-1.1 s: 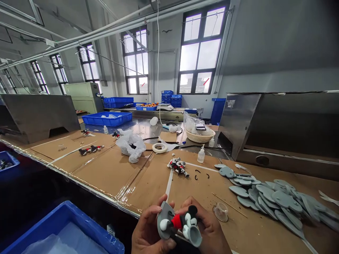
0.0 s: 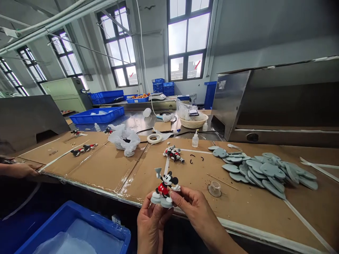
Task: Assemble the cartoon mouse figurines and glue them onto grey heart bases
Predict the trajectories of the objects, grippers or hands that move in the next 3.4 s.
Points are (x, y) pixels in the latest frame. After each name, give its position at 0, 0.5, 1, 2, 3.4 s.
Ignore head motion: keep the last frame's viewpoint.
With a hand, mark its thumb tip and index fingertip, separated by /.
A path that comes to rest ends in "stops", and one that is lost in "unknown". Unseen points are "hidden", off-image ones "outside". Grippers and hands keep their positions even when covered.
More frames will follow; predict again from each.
cartoon mouse figurine on grey heart base: (164, 189) (159, 188) (167, 193) (163, 199) (161, 199)
left hand: (162, 200)/(157, 191) (161, 202)/(156, 191) (167, 217)/(156, 196) (151, 215)/(167, 210) (152, 214)/(161, 210)
right hand: (169, 190)/(162, 191) (172, 201)/(167, 189) (181, 206)/(175, 205) (180, 212)/(170, 213) (176, 217)/(173, 209)

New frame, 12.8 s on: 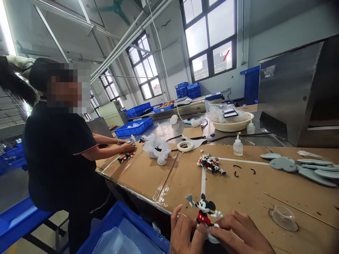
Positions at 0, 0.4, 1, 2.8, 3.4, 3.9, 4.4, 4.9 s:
cartoon mouse figurine on grey heart base: (204, 217) (169, 190) (168, 179) (168, 184) (170, 183) (172, 187) (175, 191) (176, 196)
left hand: (197, 223)/(204, 227) (167, 202)/(172, 198) (165, 188)/(167, 184) (169, 187)/(166, 186) (173, 191)/(168, 185) unknown

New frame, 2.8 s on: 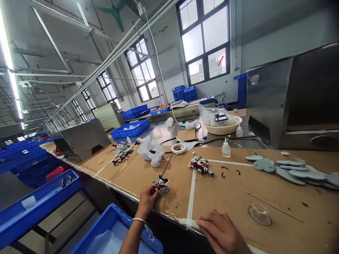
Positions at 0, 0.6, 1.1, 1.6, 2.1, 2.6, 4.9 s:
cartoon mouse figurine on grey heart base: (160, 187) (162, 186) (164, 189) (166, 193) (167, 198) (166, 196) (147, 165)

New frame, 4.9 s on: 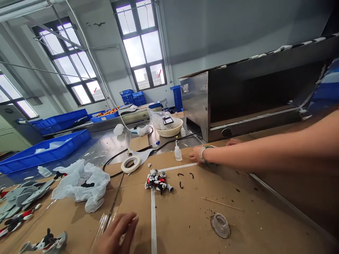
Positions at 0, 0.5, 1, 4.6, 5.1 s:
cartoon mouse figurine without base: (160, 183) (159, 184) (147, 187) hidden hidden
left hand: (132, 225)/(134, 216) (159, 192)/(161, 185) (142, 198)/(145, 192) unknown

